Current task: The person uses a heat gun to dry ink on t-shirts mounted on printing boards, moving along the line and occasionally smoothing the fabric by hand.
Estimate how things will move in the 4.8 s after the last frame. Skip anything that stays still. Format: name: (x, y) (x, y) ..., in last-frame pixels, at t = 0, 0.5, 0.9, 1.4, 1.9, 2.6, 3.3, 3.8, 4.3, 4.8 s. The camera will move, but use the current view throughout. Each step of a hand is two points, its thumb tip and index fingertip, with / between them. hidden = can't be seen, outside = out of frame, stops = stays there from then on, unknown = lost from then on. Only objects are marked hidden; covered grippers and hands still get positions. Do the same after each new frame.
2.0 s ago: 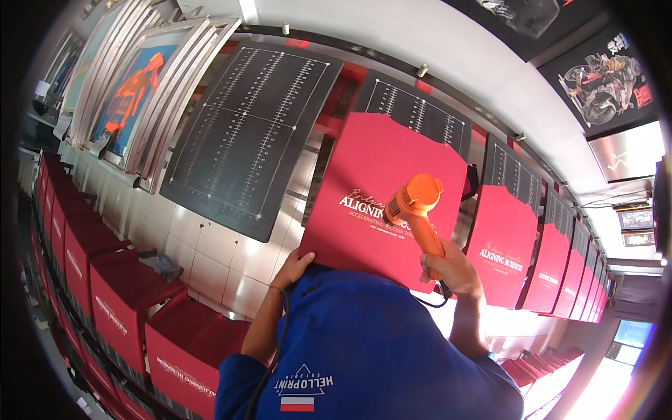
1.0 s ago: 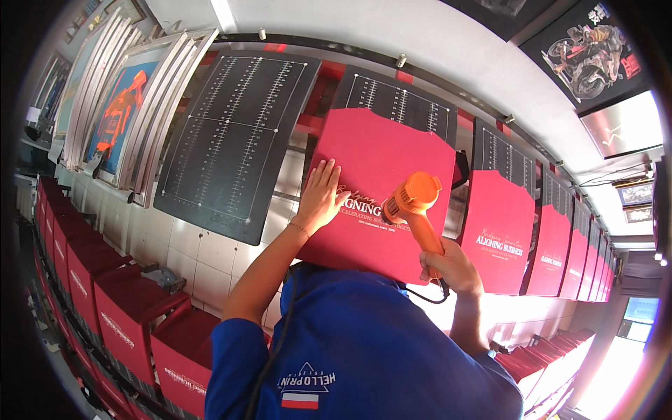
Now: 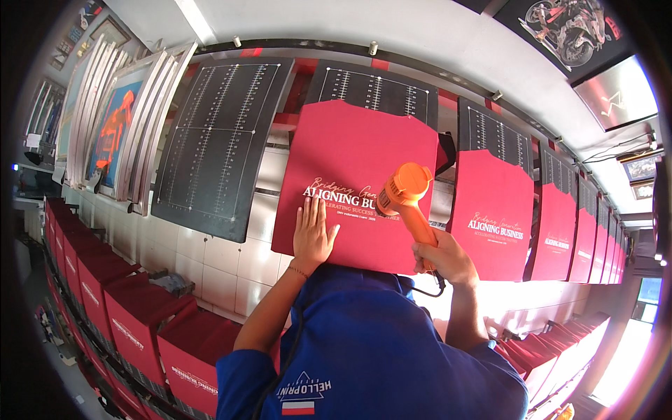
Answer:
orange heat gun: (406, 195) (416, 194) (426, 198) (432, 204) (438, 204) (441, 207) (406, 215) (398, 210) (358, 199) (382, 203)
right hand: (415, 246)/(416, 246) (417, 244)/(417, 244) (418, 248)/(419, 249) (424, 251)/(423, 254) (427, 249)/(425, 253) (431, 252)/(430, 256) (406, 267)/(405, 269) (401, 263)/(401, 263) (372, 250)/(373, 249) (393, 256)/(394, 253)

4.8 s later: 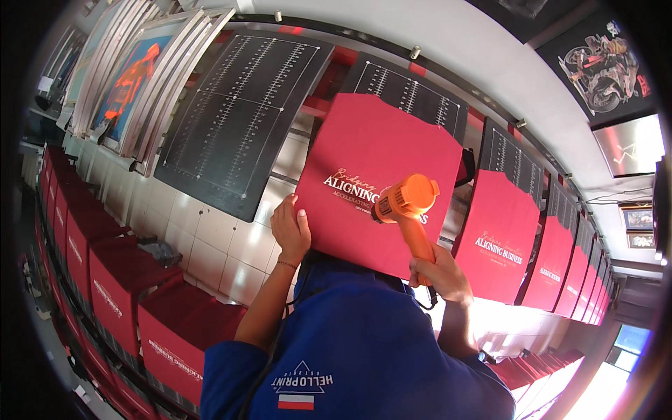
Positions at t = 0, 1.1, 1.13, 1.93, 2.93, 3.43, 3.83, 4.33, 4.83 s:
orange heat gun: (407, 206) (395, 203) (393, 202) (123, 198) (42, 193) (47, 162) (46, 145) (43, 122) hidden
left hand: (303, 209)/(295, 195) (294, 207)/(295, 200) (291, 208)/(293, 203) (114, 391)/(118, 384) (58, 231)/(59, 227) (48, 178)/(49, 175) (46, 157)/(47, 155) (44, 142)/(45, 141) (39, 134)/(39, 135)
right hand: (411, 260)/(410, 257) (403, 257)/(401, 255) (402, 257)/(400, 256) (135, 217)/(142, 217) (44, 195)/(46, 198) (47, 168)/(49, 167) (47, 148)/(47, 147) (44, 127)/(44, 125) unknown

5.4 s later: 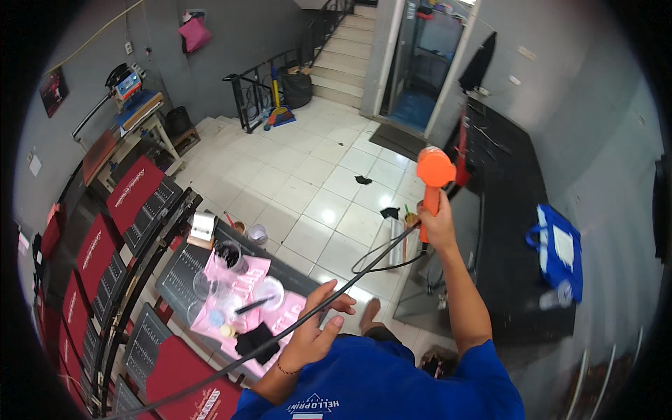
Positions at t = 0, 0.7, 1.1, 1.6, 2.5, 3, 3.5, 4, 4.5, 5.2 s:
orange heat gun: (435, 177) (367, 95) (353, 91) (303, 85) (230, 83) (207, 84) (152, 115) (113, 151) (109, 166) (126, 159)
extension cord with white socket: hidden (100, 147) (177, 100) (222, 57) (288, 127) (161, 114) (152, 135) (168, 170) (184, 141) (164, 182)
left hand: (343, 319)/(332, 280) (148, 197)/(146, 184) (161, 53)/(148, 62) (210, 24)/(213, 29) (270, 130)/(270, 136) (155, 111)/(155, 114) (152, 138)/(152, 141) (161, 164)/(161, 164) (173, 144)/(172, 148) (160, 160)/(158, 164)
right hand: (418, 209)/(425, 189) (369, 110)/(370, 105) (351, 99)/(356, 94) (307, 91)/(305, 91) (239, 81)/(233, 85) (215, 83)/(210, 87) (161, 109)/(157, 114) (120, 142)/(119, 147) (108, 157)/(110, 166) (120, 156)/(122, 161)

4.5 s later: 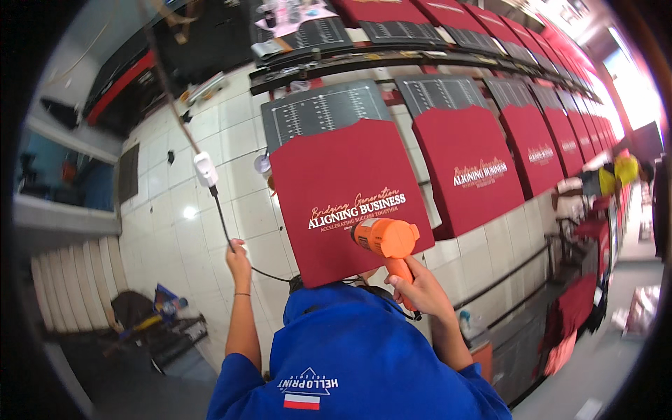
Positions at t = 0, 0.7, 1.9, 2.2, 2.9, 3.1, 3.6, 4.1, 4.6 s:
orange heat gun: (388, 244) (320, 203) (312, 209) (311, 207) (319, 205) (322, 205) (332, 200) (339, 198) (348, 199)
extension cord with white socket: (205, 169) (279, 179) (261, 157) (262, 156) (262, 158) (266, 157) (254, 156) (249, 145) (268, 128)
left hand: (233, 239)/(244, 245) (280, 257)/(292, 263) (291, 264)/(300, 268) (292, 265)/(300, 268) (292, 264)/(299, 267) (292, 265)/(299, 267) (291, 265)/(299, 268) (307, 267)/(312, 276) (316, 259)/(316, 265)
right hand: (390, 277)/(389, 257) (337, 227)/(339, 226) (330, 238)/(331, 231) (330, 233)/(331, 230) (337, 233)/(340, 227) (341, 231)/(343, 228) (348, 230)/(353, 228) (355, 228)/(361, 228) (364, 229)/(369, 228)

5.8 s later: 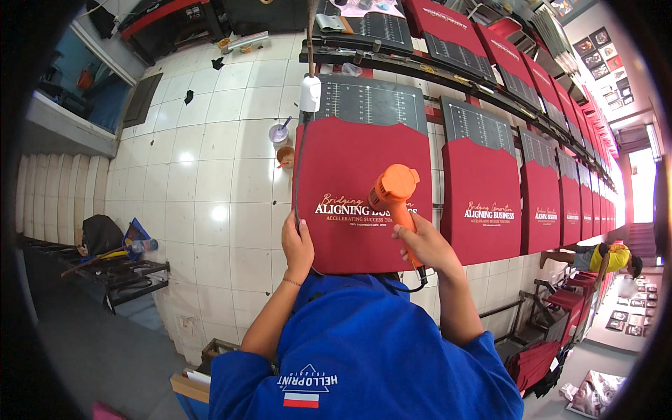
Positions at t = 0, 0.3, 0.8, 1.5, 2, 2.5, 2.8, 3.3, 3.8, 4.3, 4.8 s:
orange heat gun: (396, 192) (401, 195) (404, 196) (420, 201) (426, 204) (439, 207) (445, 206) (449, 204) (449, 211) (429, 208) (422, 224)
extension cord with white socket: (310, 93) (316, 100) (335, 89) stops
left hand: (303, 222)/(298, 212) (303, 230)/(304, 232) (301, 234)/(300, 229) (336, 190)/(324, 167) (343, 207)/(336, 181) (344, 181)/(335, 157) (346, 202)/(339, 176) unknown
right hand: (397, 227)/(398, 231) (405, 228)/(405, 232) (405, 228)/(403, 231) (417, 234)/(415, 236) (422, 234)/(418, 234) (431, 236)/(428, 237) (435, 232)/(431, 232) (438, 230)/(434, 229) (440, 237)/(436, 236) (418, 238)/(413, 237) (414, 256)/(412, 253)

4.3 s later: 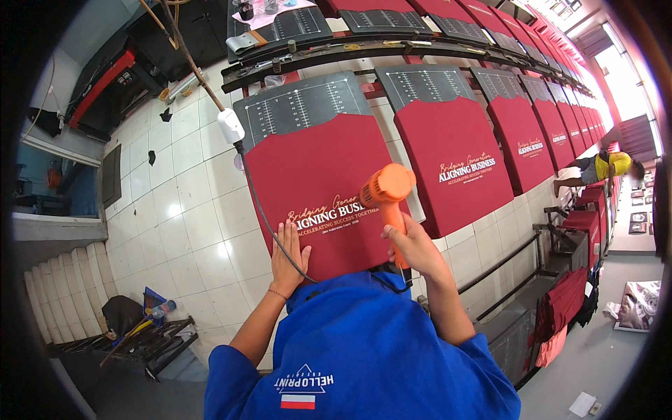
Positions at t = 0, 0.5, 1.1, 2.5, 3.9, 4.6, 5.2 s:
orange heat gun: (390, 193) (387, 212) (375, 214) (337, 220) (477, 153) (469, 159) (467, 158)
extension cord with white socket: (231, 126) (231, 126) (231, 126) (231, 126) (362, 135) (359, 146) hidden
left hand: (309, 247)/(292, 225) (306, 255)/(292, 233) (261, 257)/(258, 252) (292, 282)/(297, 287) (340, 235)/(338, 243) (343, 230)/(341, 240) unknown
right hand: (386, 228)/(384, 228) (389, 247)/(388, 244) (380, 248)/(378, 244) (350, 253)/(354, 252) (492, 176)/(485, 179) (488, 178)/(479, 178) (487, 179)/(477, 177)

